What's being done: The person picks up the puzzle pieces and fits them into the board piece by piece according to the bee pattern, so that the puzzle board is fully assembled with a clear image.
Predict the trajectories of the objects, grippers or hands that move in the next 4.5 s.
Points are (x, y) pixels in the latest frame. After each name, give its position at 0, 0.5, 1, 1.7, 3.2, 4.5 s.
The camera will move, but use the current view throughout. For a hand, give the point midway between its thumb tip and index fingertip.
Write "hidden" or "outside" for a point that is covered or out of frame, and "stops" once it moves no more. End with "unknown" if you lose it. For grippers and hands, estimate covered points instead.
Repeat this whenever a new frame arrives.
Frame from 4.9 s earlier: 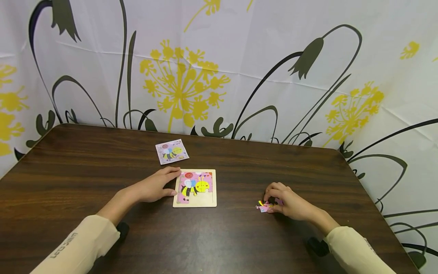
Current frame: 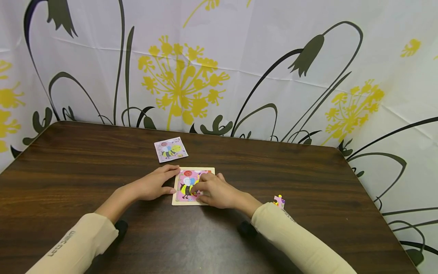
right hand: (187, 196) (191, 194) (211, 190) (256, 191) (271, 203) (271, 201)

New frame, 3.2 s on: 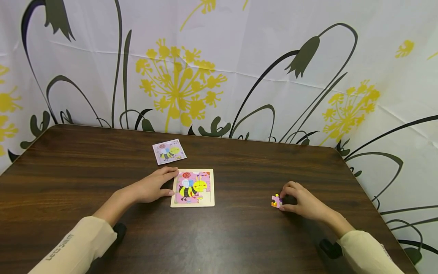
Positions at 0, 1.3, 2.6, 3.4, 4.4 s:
pink corner puzzle piece with orange honey pot: (276, 201) (276, 201) (245, 189) (209, 196) (203, 197)
right hand: (270, 204) (270, 202) (241, 190) (205, 195) (200, 196)

